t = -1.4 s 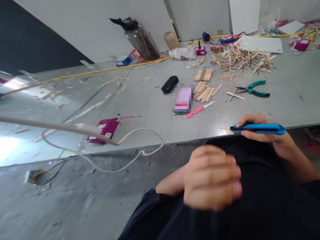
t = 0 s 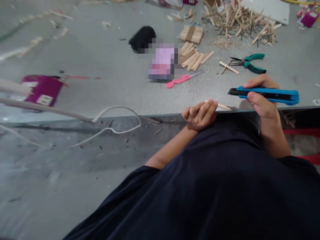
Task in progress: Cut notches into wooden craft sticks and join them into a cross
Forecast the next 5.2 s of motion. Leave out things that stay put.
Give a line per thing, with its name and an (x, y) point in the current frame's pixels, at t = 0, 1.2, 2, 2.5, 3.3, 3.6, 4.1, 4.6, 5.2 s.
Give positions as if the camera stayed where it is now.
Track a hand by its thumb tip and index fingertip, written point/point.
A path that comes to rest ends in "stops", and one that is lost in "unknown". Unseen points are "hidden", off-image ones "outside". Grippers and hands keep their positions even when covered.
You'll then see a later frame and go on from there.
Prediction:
blue utility knife: (265, 95) (250, 104) (254, 105) (251, 110) (245, 116) (254, 92) (249, 89) (244, 114) (243, 117)
left hand: (215, 112)/(212, 104) (216, 111)/(213, 103) (216, 114)/(213, 104) (212, 111)/(209, 106) (213, 111)/(209, 107) (214, 111)/(208, 108) (212, 112)/(205, 110) (215, 113)/(208, 110) (217, 114)/(211, 109)
right hand: (224, 115)/(220, 103) (229, 111)/(227, 107) (235, 108)/(232, 103) unknown

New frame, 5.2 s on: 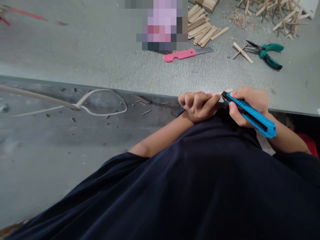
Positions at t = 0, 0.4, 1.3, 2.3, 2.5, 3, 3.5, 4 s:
blue utility knife: (249, 114) (241, 122) (242, 119) (237, 127) (239, 126) (247, 123) (274, 34) (236, 69)
wooden craft stick: (221, 95) (220, 93) (220, 94) (218, 98) (219, 98) (214, 82) (223, 58) (224, 59)
left hand: (216, 105)/(210, 98) (217, 105)/(210, 98) (217, 107)/(211, 100) (211, 102)/(212, 100) (211, 98)/(214, 99) (207, 86)/(208, 87) (233, 61)/(221, 75) (235, 60)/(222, 76)
right hand: (229, 106)/(227, 101) (229, 110)/(229, 107) (228, 107)/(228, 105) (227, 116)/(226, 111) (230, 117)/(229, 113) (242, 127)/(244, 118) (256, 62)/(302, 4) (223, 70)/(233, 70)

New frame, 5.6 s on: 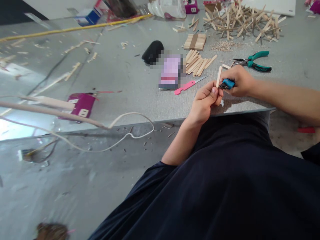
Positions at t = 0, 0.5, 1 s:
left hand: (221, 79)/(217, 93) (220, 82)/(216, 97) (228, 83)/(224, 94)

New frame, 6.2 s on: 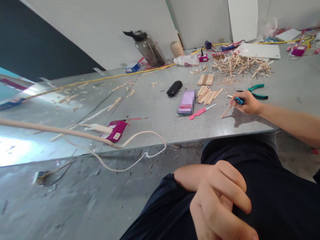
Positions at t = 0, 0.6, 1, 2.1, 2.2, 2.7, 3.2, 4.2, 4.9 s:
blue utility knife: (239, 101) (239, 101) (241, 100) (238, 106) (238, 107) (238, 108) (239, 110) (237, 109) (235, 109)
left hand: outside (261, 236)/(256, 233) (225, 113)/(221, 111) (233, 110)/(231, 117) (233, 112)/(232, 118) (235, 109)/(231, 120) (237, 111)/(232, 121) (233, 107)/(230, 117) (232, 106)/(231, 116)
right hand: (226, 106)/(239, 104) (226, 106)/(239, 105) (227, 108)/(237, 107) (230, 113)/(236, 110) (231, 112)/(235, 110) (228, 114)/(238, 111) (229, 115)/(238, 112) (230, 117)/(238, 110) (228, 117)/(234, 114)

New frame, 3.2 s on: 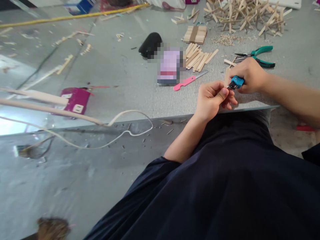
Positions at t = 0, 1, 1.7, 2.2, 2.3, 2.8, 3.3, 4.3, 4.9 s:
blue utility knife: (237, 82) (234, 81) (232, 80) (232, 78) (232, 78) (233, 75) (232, 79) (235, 69) (234, 75)
wooden craft stick: (226, 84) (222, 80) (221, 80) (220, 76) (220, 76) (217, 75) (220, 78) (216, 74) (220, 77)
left hand: (236, 80)/(227, 95) (230, 76)/(226, 90) (229, 75)/(227, 89) (225, 72)/(224, 86) (224, 73)/(224, 85) (222, 71)/(222, 86) (226, 72)/(225, 85) (220, 69)/(222, 83) (225, 74)/(225, 87)
right hand: (224, 88)/(235, 86) (226, 90)/(236, 83) (222, 90)/(230, 88) (218, 78)/(223, 80) (219, 76)/(224, 79) (224, 70)/(229, 77) (220, 80)/(225, 82) (231, 66)/(232, 69) (230, 77)/(233, 77)

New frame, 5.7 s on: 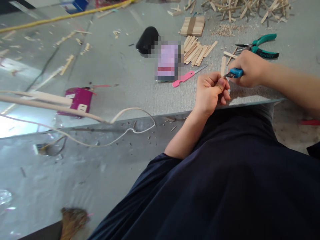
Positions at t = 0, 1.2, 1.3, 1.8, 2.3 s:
left hand: (232, 69)/(224, 87) (230, 67)/(226, 81) stops
right hand: (234, 79)/(241, 77) (233, 73)/(234, 75) (233, 73)/(235, 74) (234, 76)/(239, 75) (235, 75)/(235, 77)

